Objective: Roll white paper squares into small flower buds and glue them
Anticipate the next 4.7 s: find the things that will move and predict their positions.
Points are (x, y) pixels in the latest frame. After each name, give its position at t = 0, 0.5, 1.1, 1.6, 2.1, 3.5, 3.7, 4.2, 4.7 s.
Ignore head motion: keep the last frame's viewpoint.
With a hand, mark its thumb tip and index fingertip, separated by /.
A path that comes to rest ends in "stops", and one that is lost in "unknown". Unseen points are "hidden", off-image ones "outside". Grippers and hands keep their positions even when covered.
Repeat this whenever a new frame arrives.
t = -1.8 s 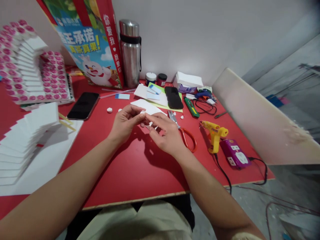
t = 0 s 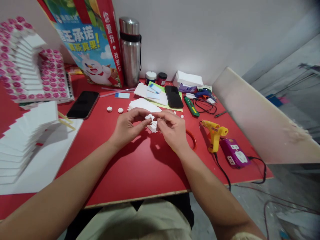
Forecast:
white paper flower bud: (150, 119) (149, 119) (149, 120) (151, 121) (151, 120) (145, 114) stops
yellow hot glue gun: (215, 130) (215, 130) (215, 130) (215, 130) (215, 130) (171, 123) stops
right hand: (159, 119)/(151, 117) (154, 119)/(150, 119) (153, 119)/(152, 121) (153, 116)/(153, 119) (167, 115)/(165, 122) (164, 128)/(164, 135) stops

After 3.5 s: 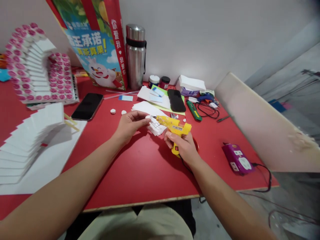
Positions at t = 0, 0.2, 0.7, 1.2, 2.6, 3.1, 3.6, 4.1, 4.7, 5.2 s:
yellow hot glue gun: (174, 127) (174, 127) (174, 127) (174, 127) (200, 123) (205, 125) stops
right hand: (167, 132)/(168, 139) (167, 132)/(167, 139) (167, 132)/(168, 141) (167, 132)/(168, 141) (189, 125)/(190, 137) (198, 125)/(200, 129) (196, 126)/(197, 124) (194, 126)/(195, 123) (179, 118)/(173, 123) (157, 124)/(148, 114)

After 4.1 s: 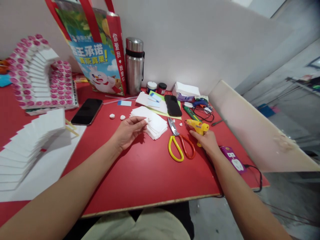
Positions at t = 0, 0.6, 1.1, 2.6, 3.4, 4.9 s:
white paper flower bud: (147, 121) (149, 123) (148, 123) (153, 127) (152, 128) (149, 126)
left hand: (148, 121)/(146, 120) (150, 124)/(149, 123) (148, 122)/(147, 120) (152, 126)/(150, 123) (153, 127)/(152, 125) (150, 124)/(150, 123)
right hand: (190, 130)/(190, 127) (175, 123)/(170, 128) (155, 128)/(146, 119) (159, 125)/(153, 121) (157, 128)/(150, 126) (156, 131)/(147, 120)

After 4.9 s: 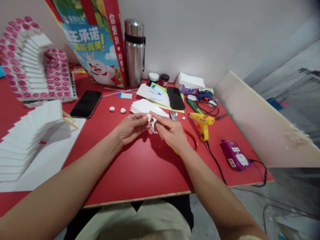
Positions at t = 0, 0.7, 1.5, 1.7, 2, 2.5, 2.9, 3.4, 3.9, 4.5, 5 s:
white paper flower bud: (150, 119) (152, 120) (153, 123) (155, 122) (152, 119) (153, 119) (155, 121) (157, 127) stops
scissors with yellow and red handles: (181, 133) (181, 133) (181, 133) (181, 133) (179, 132) (186, 137) (183, 143) (178, 146) (178, 145) (178, 146) (184, 144)
left hand: (151, 117)/(151, 116) (154, 118)/(151, 118) (157, 124)/(158, 120) (158, 125)/(158, 119) (156, 121)/(153, 120) (155, 122)/(154, 117) (157, 123)/(156, 119) (159, 130)/(159, 125) (159, 130)/(159, 127) (160, 130)/(158, 128) (160, 129)/(160, 123)
right hand: (158, 124)/(148, 113) (159, 123)/(151, 113) (154, 121)/(155, 121) (160, 117)/(160, 118) (176, 133)/(180, 129) (185, 145)/(184, 133) (173, 149)/(179, 136) (173, 149)/(175, 138) (175, 148)/(176, 137) (177, 148)/(176, 138) (172, 148)/(179, 137)

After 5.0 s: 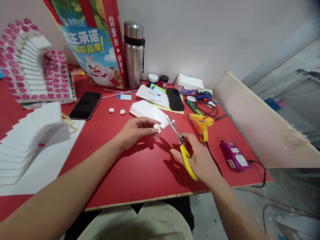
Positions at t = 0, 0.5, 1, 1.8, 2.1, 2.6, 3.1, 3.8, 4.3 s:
scissors with yellow and red handles: (183, 145) (178, 146) (177, 146) (183, 145) (173, 143) (171, 142) (172, 145) (186, 136) (185, 136)
right hand: (171, 149)/(179, 138) (169, 150)/(176, 137) (169, 149)/(175, 138) (168, 152)/(178, 136) (159, 153)/(170, 135) (157, 150)/(169, 134) (161, 150)/(170, 137) (185, 139)/(189, 132) (183, 139)/(188, 140)

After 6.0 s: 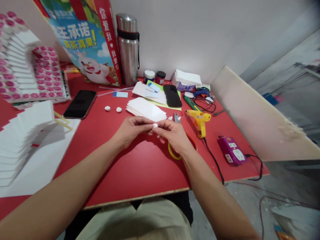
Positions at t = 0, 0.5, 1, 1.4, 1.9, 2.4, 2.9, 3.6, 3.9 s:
left hand: (156, 126)/(154, 124) (158, 128)/(157, 120) (154, 123)/(153, 118) (156, 125)/(153, 122) (155, 124)/(155, 120) (156, 125)/(155, 122) (157, 125)/(153, 122) (158, 127)/(157, 122) (158, 129)/(159, 123)
right hand: (153, 128)/(154, 127) (154, 125)/(157, 125) (160, 119)/(158, 124) (160, 118)/(158, 126) (159, 124)/(151, 118) (158, 130)/(147, 122) (160, 121)/(162, 125) (158, 120)/(156, 127) (155, 122)/(158, 129)

